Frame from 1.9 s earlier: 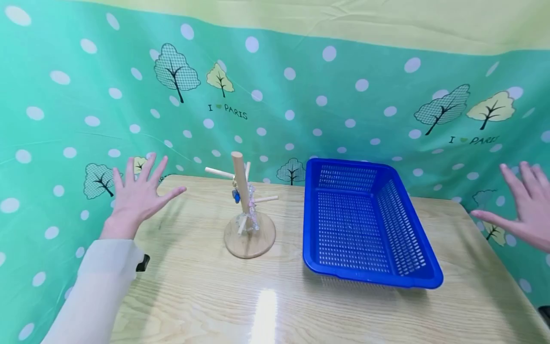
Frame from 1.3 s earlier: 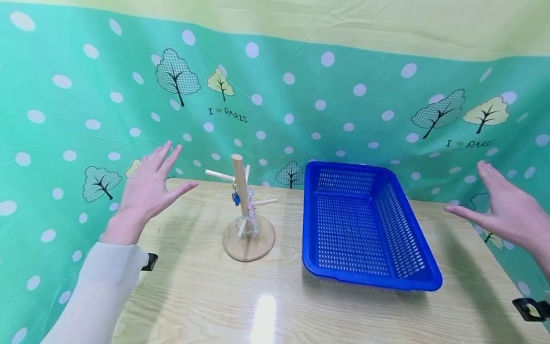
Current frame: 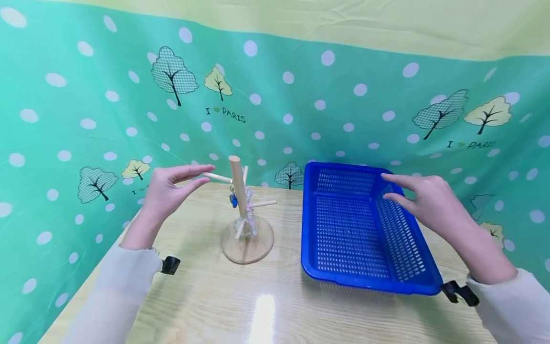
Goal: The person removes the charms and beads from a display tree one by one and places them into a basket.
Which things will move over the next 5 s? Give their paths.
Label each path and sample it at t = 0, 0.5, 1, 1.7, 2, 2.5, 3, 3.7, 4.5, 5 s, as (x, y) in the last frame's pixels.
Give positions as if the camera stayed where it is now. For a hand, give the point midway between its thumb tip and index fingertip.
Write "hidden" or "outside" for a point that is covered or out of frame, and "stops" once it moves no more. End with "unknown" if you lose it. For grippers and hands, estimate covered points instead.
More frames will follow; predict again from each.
pink bead bracelet: (251, 219) (251, 219) (251, 219) (251, 219) (251, 219) (250, 218) (256, 213) (269, 209) (285, 206) (306, 197)
right hand: (384, 187) (323, 183) (277, 183) (250, 198) (247, 202) (248, 205) (256, 205) (267, 201) (280, 197) (302, 189)

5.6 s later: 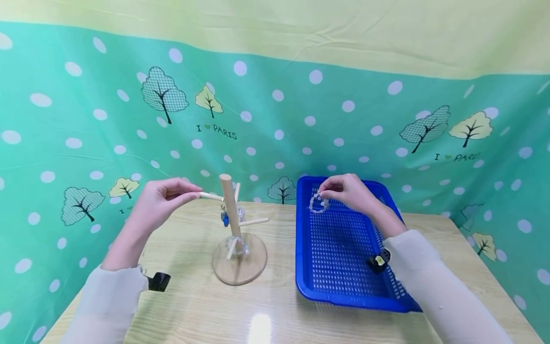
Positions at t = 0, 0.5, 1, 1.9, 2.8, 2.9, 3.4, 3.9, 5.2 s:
pink bead bracelet: (319, 203) (319, 206) (314, 211) (313, 220) (314, 230) stops
right hand: (318, 195) (318, 199) (314, 204) (313, 213) (306, 220) (306, 220) (305, 214) (305, 204) (272, 203)

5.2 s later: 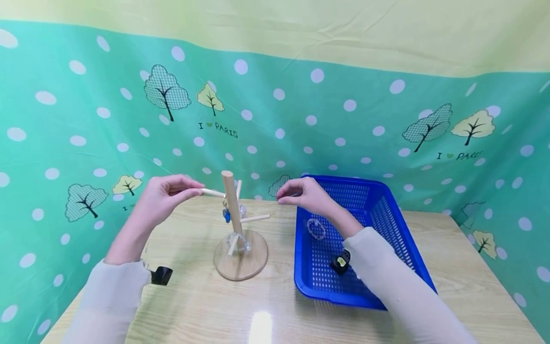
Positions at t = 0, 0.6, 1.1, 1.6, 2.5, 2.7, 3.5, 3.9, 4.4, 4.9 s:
pale pink and white bead bracelet: (242, 210) (242, 210) (242, 210) (243, 211) (243, 209) (244, 207) (243, 196) (242, 189) (244, 181) (261, 178)
right hand: (273, 201) (254, 205) (242, 207) (238, 209) (237, 204) (237, 201) (237, 188) (238, 180) (244, 172) (263, 169)

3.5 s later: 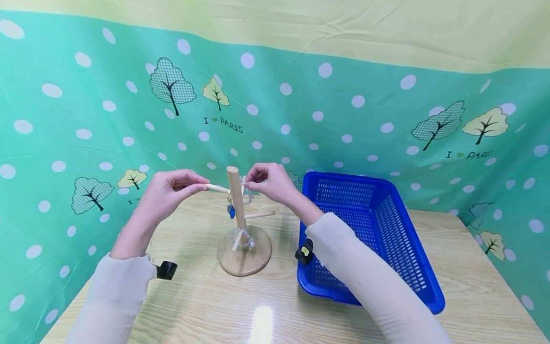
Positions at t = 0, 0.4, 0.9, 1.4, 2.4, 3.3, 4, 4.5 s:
pale pink and white bead bracelet: (247, 193) (247, 185) (249, 178) (266, 175) (324, 187) (338, 214) (337, 224) (336, 224)
right hand: (242, 184) (243, 176) (249, 169) (268, 165) (327, 178) (339, 206) (339, 215) (339, 215)

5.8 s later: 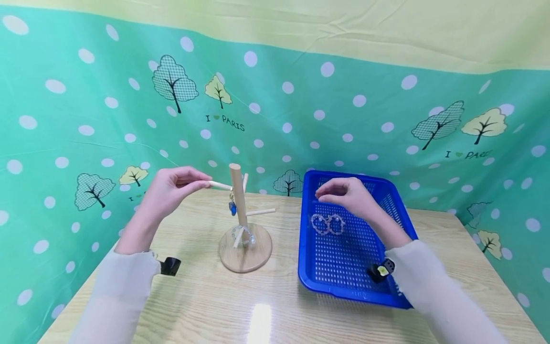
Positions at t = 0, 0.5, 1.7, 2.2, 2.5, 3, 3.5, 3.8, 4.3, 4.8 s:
clear bead bracelet with charm: (243, 235) (243, 235) (243, 235) (241, 237) (239, 237) (239, 242) (236, 249) (235, 256) (236, 262) (249, 260)
right hand: (316, 197) (290, 206) (242, 233) (241, 230) (241, 230) (239, 236) (236, 245) (234, 251) (236, 259) (251, 252)

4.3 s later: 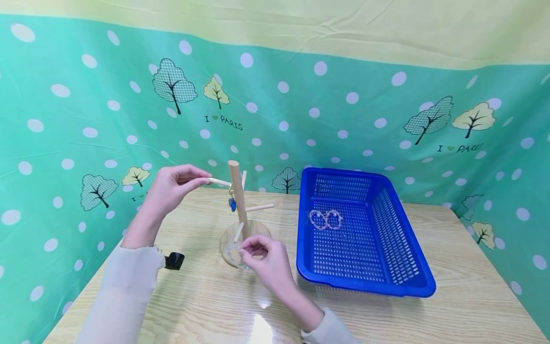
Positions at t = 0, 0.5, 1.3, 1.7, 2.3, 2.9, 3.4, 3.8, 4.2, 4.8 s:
clear bead bracelet with charm: (236, 255) (248, 253) (294, 183) (311, 167) (320, 181) (320, 201) (321, 202) stops
right hand: (236, 252) (250, 245) (298, 177) (314, 158) (322, 173) (322, 194) (323, 195) (325, 192) (324, 183) (311, 173)

